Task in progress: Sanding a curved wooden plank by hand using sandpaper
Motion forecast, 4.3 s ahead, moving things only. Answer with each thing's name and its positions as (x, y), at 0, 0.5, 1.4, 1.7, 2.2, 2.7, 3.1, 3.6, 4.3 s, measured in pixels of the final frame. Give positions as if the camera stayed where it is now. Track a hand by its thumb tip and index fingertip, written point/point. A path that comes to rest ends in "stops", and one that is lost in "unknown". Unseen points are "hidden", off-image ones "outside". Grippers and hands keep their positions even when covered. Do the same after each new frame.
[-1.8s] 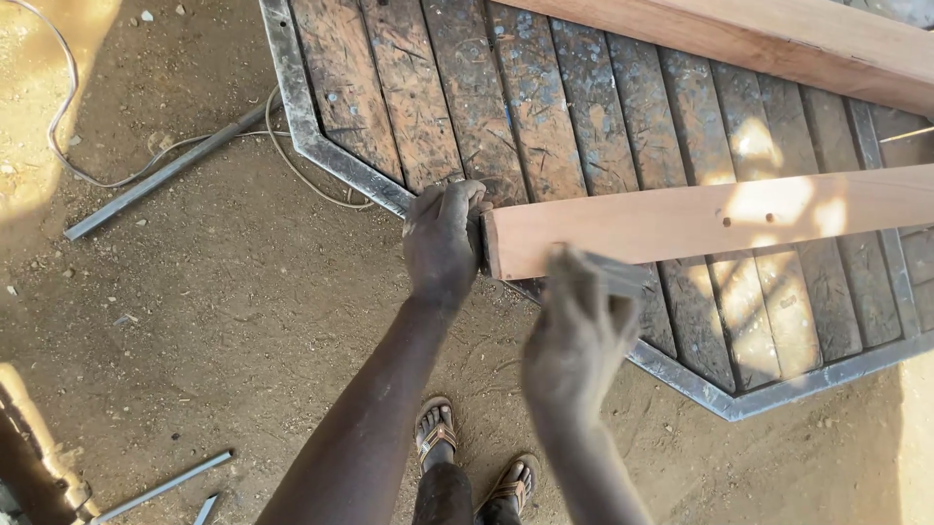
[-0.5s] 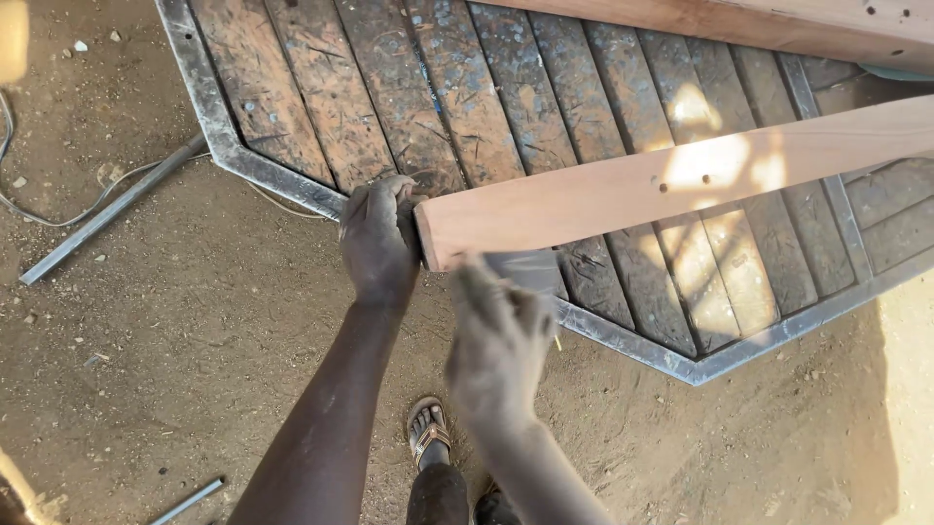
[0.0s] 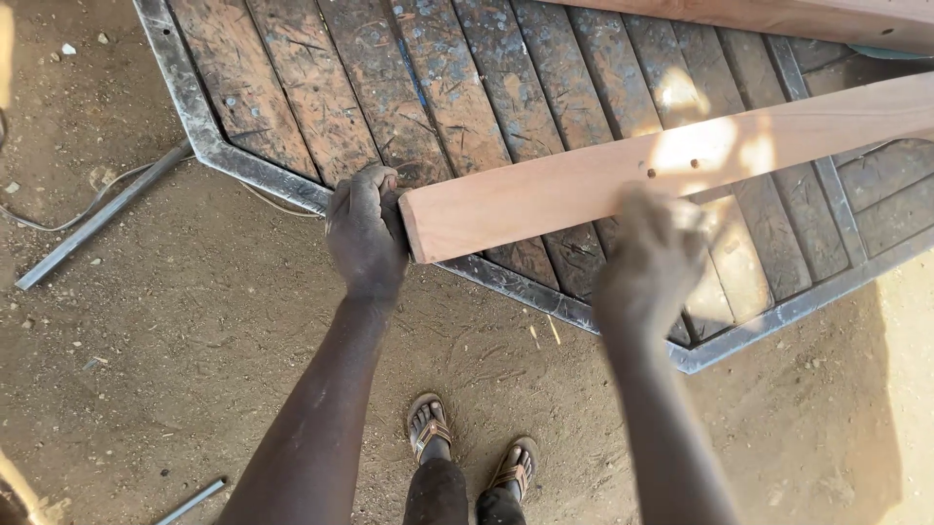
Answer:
curved wooden plank: (797, 131) (805, 130) (813, 136) (797, 132) (773, 132) (761, 137) (760, 135) (817, 120) (578, 140)
folded gray-green sandpaper: (671, 222) (701, 216) (589, 234) (616, 222) (821, 154) (727, 161) (668, 179) (707, 174) (443, 169)
left hand: (387, 174)/(391, 178) (388, 177)/(394, 181) (452, 152)/(439, 170) (490, 137)/(468, 156) (491, 132)/(474, 166) (497, 131)/(490, 163) (501, 129)/(486, 159) (587, 226)/(589, 131) (334, 225)/(296, 139)
right hand: (622, 231)/(621, 196) (655, 226)/(652, 186) (547, 281)/(536, 224) (577, 258)/(564, 224) (788, 157)/(784, 146) (744, 151)/(722, 137) (622, 217)/(630, 169) (660, 214)/(663, 156) (399, 223)/(395, 142)

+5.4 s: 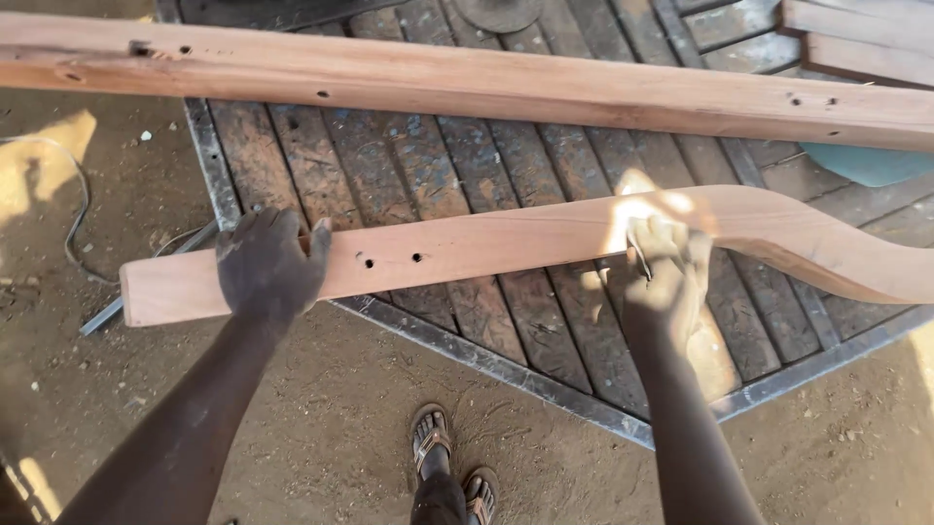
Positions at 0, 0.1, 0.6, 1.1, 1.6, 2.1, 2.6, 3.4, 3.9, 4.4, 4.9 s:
curved wooden plank: (537, 238) (528, 241) (527, 236) (525, 238) (517, 240) (520, 244) (528, 236) stops
folded gray-green sandpaper: (665, 251) (579, 264) (517, 284) (451, 296) (433, 279) (464, 284) (507, 269) (470, 279) (442, 251) (451, 246) (443, 265)
left hand: (325, 227)/(300, 250) (328, 231)/(302, 251) (324, 229)/(297, 249) (322, 228)/(296, 249) (318, 229)/(293, 252) (315, 226)/(293, 251) (316, 225)/(297, 247) (312, 231)/(296, 252) (303, 228)/(294, 251) stops
right hand: (593, 280)/(586, 242) (555, 283)/(557, 249) (482, 296)/(485, 259) (418, 321)/(415, 285) (403, 311)/(396, 277) (434, 309)/(422, 280) (477, 298)/(465, 271) (435, 302)/(432, 268) (429, 283)/(406, 252) (430, 281)/(411, 244) (410, 294)/(410, 260)

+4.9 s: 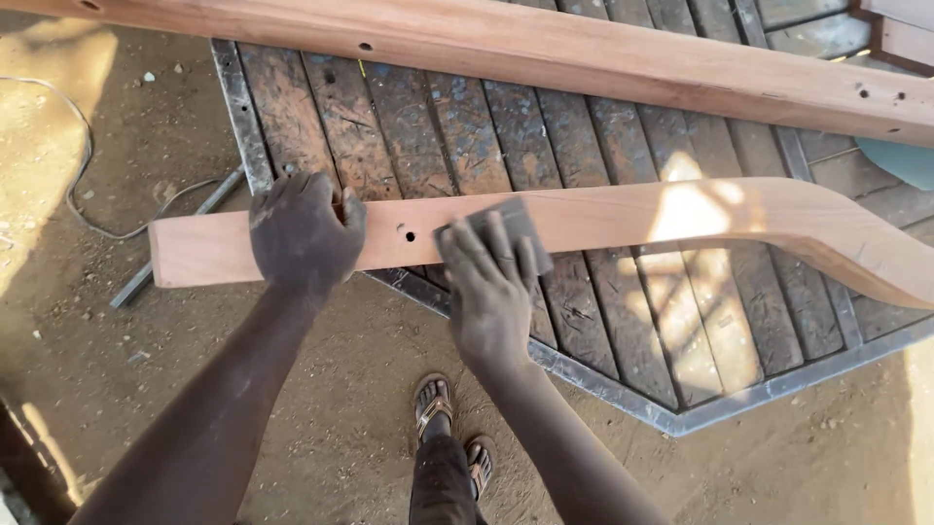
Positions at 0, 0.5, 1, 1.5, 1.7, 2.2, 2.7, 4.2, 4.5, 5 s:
curved wooden plank: (576, 219) (583, 221) (580, 223) (584, 223) (585, 224) (584, 227) (574, 217) (598, 222) (584, 226) (597, 227)
folded gray-green sandpaper: (493, 245) (535, 242) (471, 248) (474, 244) (473, 246) (471, 245) (592, 201) (534, 189) (668, 181) (681, 181)
left hand: (342, 193)/(330, 213) (342, 198)/(331, 218) (340, 197)/(332, 217) (340, 198)/(330, 215) (343, 200)/(331, 215) (339, 198)/(331, 216) (344, 192)/(331, 201) (398, 214)/(348, 248) (399, 218)/(348, 248) (404, 218)/(354, 244)
right hand: (459, 273)/(459, 238) (503, 264)/(496, 221) (456, 303)/(428, 244) (464, 299)/(433, 237) (466, 304)/(434, 237) (460, 297)/(435, 239) (575, 229)/(555, 236) (539, 215)/(507, 162) (650, 197)/(613, 152) (655, 189)/(619, 158)

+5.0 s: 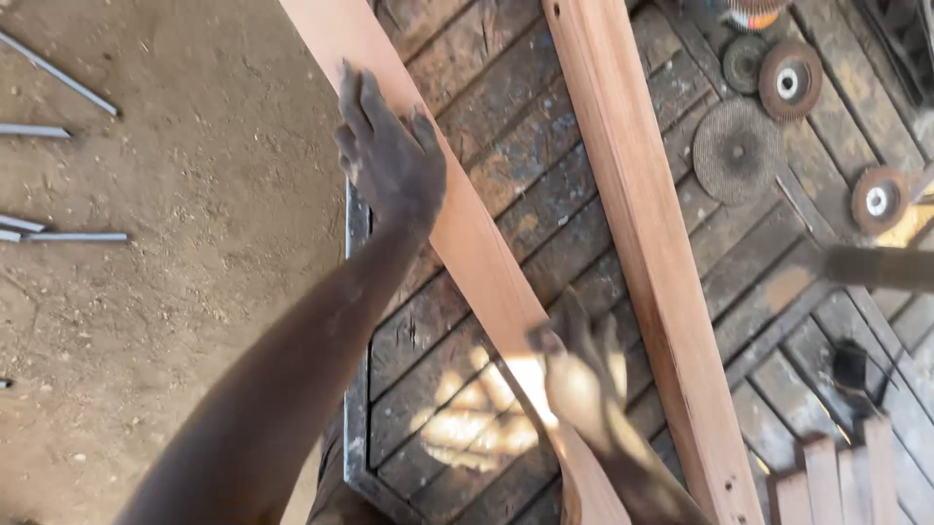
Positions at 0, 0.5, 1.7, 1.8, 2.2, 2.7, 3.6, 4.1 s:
folded gray-green sandpaper: (566, 338) (588, 354) (498, 266) (508, 271) (486, 255) (493, 266) (554, 386) (479, 247)
left hand: (414, 106)/(364, 67) (406, 107)/(362, 71) (410, 102)/(364, 68) (411, 104)/(366, 69) (411, 103)/(363, 68) (414, 101)/(366, 67) (378, 195)/(345, 162) (394, 191)/(359, 158)
right hand: (547, 319)/(564, 278) (561, 343)/(569, 325) (488, 268)/(509, 214) (491, 282)/(520, 228) (469, 267)/(499, 214) (474, 275)/(517, 222) (519, 397)/(576, 339) (453, 267)/(498, 208)

